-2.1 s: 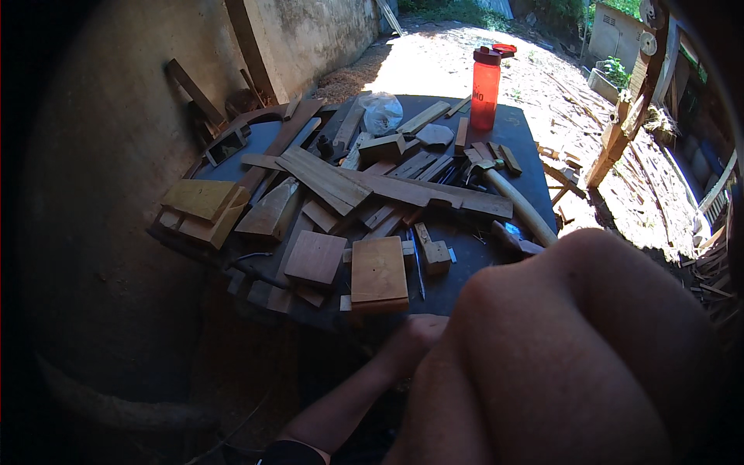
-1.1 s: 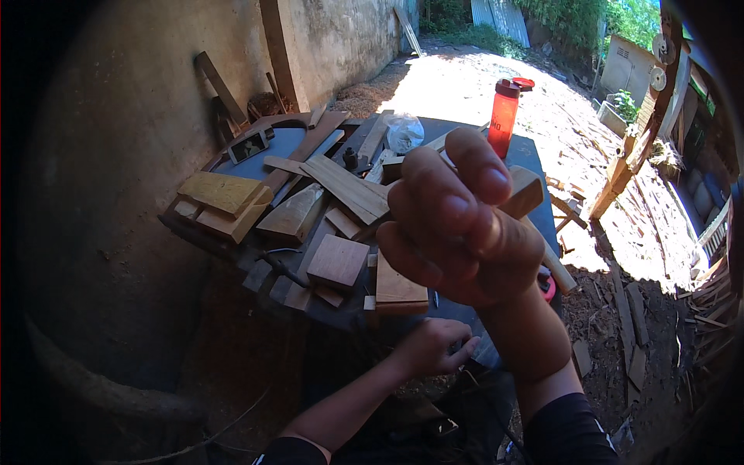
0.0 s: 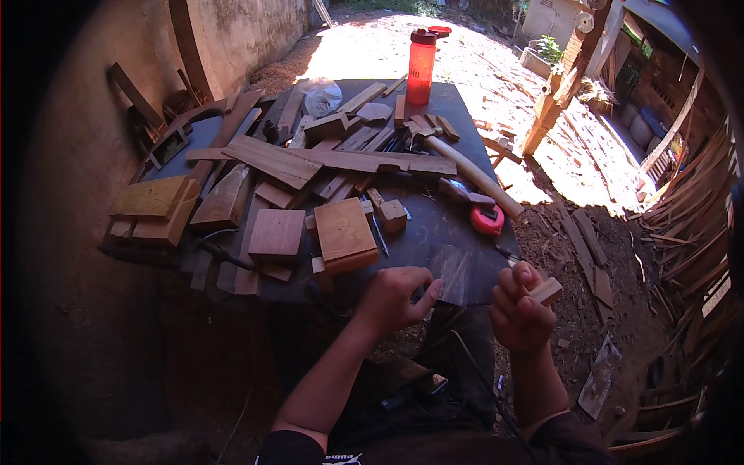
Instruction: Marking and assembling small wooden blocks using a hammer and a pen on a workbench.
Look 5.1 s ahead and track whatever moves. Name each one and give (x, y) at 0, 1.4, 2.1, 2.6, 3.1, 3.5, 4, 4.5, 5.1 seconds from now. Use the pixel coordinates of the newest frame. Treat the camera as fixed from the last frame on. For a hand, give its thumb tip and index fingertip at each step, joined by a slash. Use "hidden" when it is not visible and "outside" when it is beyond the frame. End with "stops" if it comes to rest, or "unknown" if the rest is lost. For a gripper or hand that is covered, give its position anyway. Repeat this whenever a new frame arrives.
small rectangular wooden block: (543, 292) (522, 280) (482, 272) (474, 252) (477, 236) (471, 293) (500, 300) (481, 312) (390, 244)
sandpaper sheet: (451, 274) (456, 277) (466, 278) (472, 285) (474, 281) (463, 269) (466, 279) (456, 262) (456, 262)
left hand: (438, 285)/(426, 286) (438, 310)/(452, 283) (441, 307)/(453, 276) (438, 311)/(451, 276) (439, 308)/(453, 276) (438, 308)/(451, 277) (438, 309)/(452, 279) (459, 350)/(460, 309) (333, 279)/(319, 259)
right hand: (529, 306)/(521, 272) (494, 261)/(506, 274) (479, 288)/(476, 268) (462, 273)/(468, 254) (465, 260)/(475, 250) (455, 305)/(464, 287) (487, 310)/(491, 293) (487, 319)/(475, 292) (386, 266)/(394, 226)

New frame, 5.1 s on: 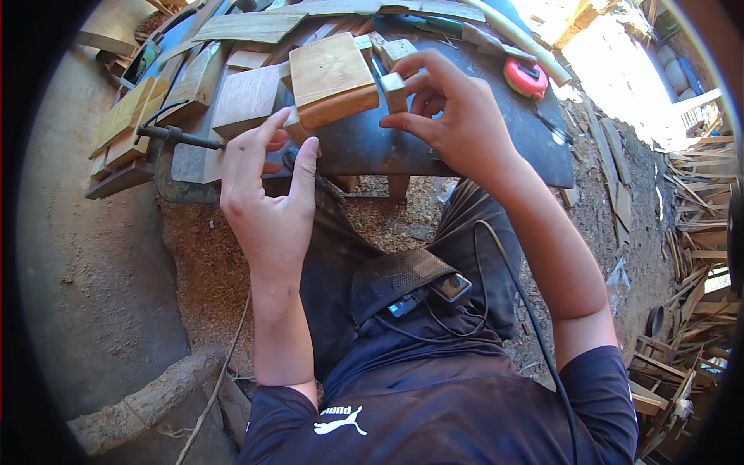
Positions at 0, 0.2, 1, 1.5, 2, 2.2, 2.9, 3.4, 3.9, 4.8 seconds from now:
small rectangular wooden block: (394, 93) (385, 101) (386, 104) (387, 101) (383, 98) (379, 101) (369, 103) (462, 95) (491, 128) (488, 109)
sandpaper sheet: (482, 131) (482, 131) (482, 131) (482, 131) (482, 131) (482, 131) (482, 131) (482, 131) (496, 174) (498, 163)
small rectangular wooden block: (295, 126) (295, 131) (296, 132) (296, 131) (296, 135) (291, 139) (285, 145) (294, 138) stops
left hand: (314, 143)/(293, 116) (313, 140)/(278, 110) (302, 143)/(282, 116) (305, 145)/(282, 117) (302, 149)/(281, 118) (298, 150)/(274, 122) (296, 152)/(275, 125) (425, 205)/(429, 171) (462, 181)/(467, 167) (465, 189)/(465, 173)
right hand: (389, 122)/(400, 70) (382, 121)/(384, 83) (390, 125)/(382, 100) (394, 120)/(384, 103) (387, 119)/(379, 98) (387, 122)/(379, 96) (381, 132)/(381, 114) (474, 108)/(453, 46) (481, 143)/(478, 116) (475, 128)/(477, 111)

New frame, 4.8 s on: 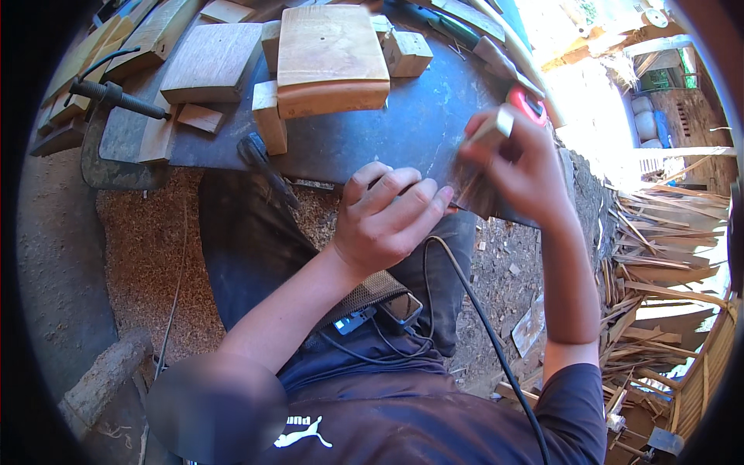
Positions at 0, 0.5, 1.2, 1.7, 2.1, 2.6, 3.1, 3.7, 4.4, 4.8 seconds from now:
small rectangular wooden block: (488, 134) (490, 116) (489, 140) (491, 154) (456, 92) (442, 82) hidden hidden (486, 123) (473, 165)
sandpaper sheet: (474, 186) (474, 180) (478, 191) (476, 200) (432, 167) (449, 157) hidden hidden (463, 182) (459, 206)
left hand: (441, 211)/(447, 195) (439, 208)/(442, 194) (441, 206)/(442, 198) (433, 203)/(442, 194) (408, 179)/(407, 167) (463, 197)/(449, 176) (492, 215)/(484, 201) (423, 173)/(415, 165) (425, 197)/(428, 193) (423, 200)/(431, 195)
right hand: (469, 150)/(474, 132) (465, 133)/(470, 117) (468, 157)/(468, 146) (464, 170)/(465, 155) (434, 132)/(441, 125) (417, 118)/(429, 106) (387, 98)/(391, 100) (364, 147)/(369, 129) (464, 139)/(467, 124) (452, 187)/(456, 172)

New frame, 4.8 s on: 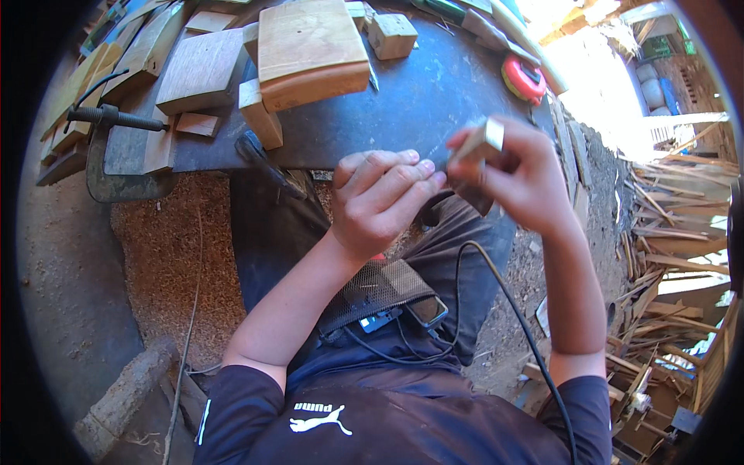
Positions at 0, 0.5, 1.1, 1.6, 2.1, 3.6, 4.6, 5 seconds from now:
small rectangular wooden block: (477, 144) (502, 115) (533, 199) (493, 160) (366, 77) (330, 98) (344, 90) (345, 88)
sandpaper sheet: (467, 188) (478, 171) (492, 148) stops
small rectangular wooden block: (260, 114) (260, 114) (260, 114) (260, 114) (260, 114) (231, 147) (231, 137) (231, 137)
right hand: (456, 169)/(460, 153) (472, 147)/(473, 133) (546, 224)/(510, 129) (481, 195)/(476, 82) (368, 105)/(353, 19) (350, 127)/(350, 68) (368, 133)/(370, 114) (362, 129)/(370, 109)

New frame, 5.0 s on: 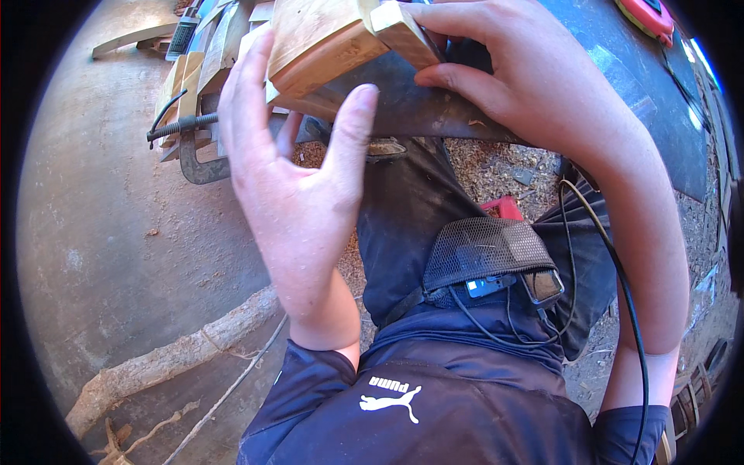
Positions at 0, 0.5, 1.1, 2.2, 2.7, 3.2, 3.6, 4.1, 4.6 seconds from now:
small rectangular wooden block: (403, 35) (395, 32) (392, 32) (388, 40) (383, 50) (422, 54) (401, 33) (408, 29) (403, 43)
left hand: (367, 94)/(273, 41) (437, 43)/(314, 3) (421, 35)/(314, 6) (402, 35)/(314, 15) (407, 39)/(317, 16) (403, 33)/(304, 20) (418, 31)/(314, 15) (482, 50)/outside (302, 125)/(265, 98)
right hand: (438, 75)/(442, 52) (437, 64)/(405, 21) (444, 77)/(416, 38) outside outside outside outside (422, 44)/(415, 4) (408, 44)/(390, 14)

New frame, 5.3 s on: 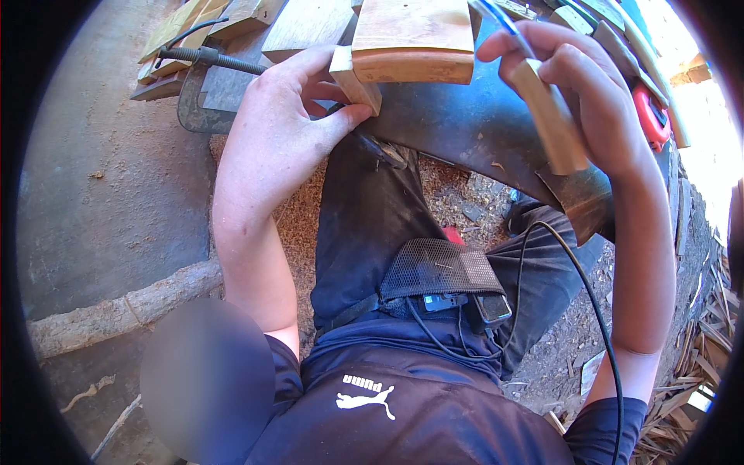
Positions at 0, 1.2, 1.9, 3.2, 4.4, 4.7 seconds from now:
small rectangular wooden block: (549, 116) (560, 124) (548, 127) (540, 114) (485, 72) (491, 75)
blue pen: (506, 26) (494, 11) (490, 14) (519, 25) (521, 34) (530, 41)
small rectangular wooden block: (355, 80) (365, 88) (371, 87) (381, 80) (372, 79) (372, 79)
left hand: (359, 112)/(360, 62) (370, 112)/(363, 83) (369, 116)/(375, 87) (397, 122)/(384, 76) (426, 97)/outside (392, 106)/(376, 15)
right hand: (532, 51)/(491, 49) (481, 22)/(515, 97) (477, 41)/(494, 93) (492, 81)/(509, 69) (494, 89)/(485, 47) (498, 94)/(492, 53)

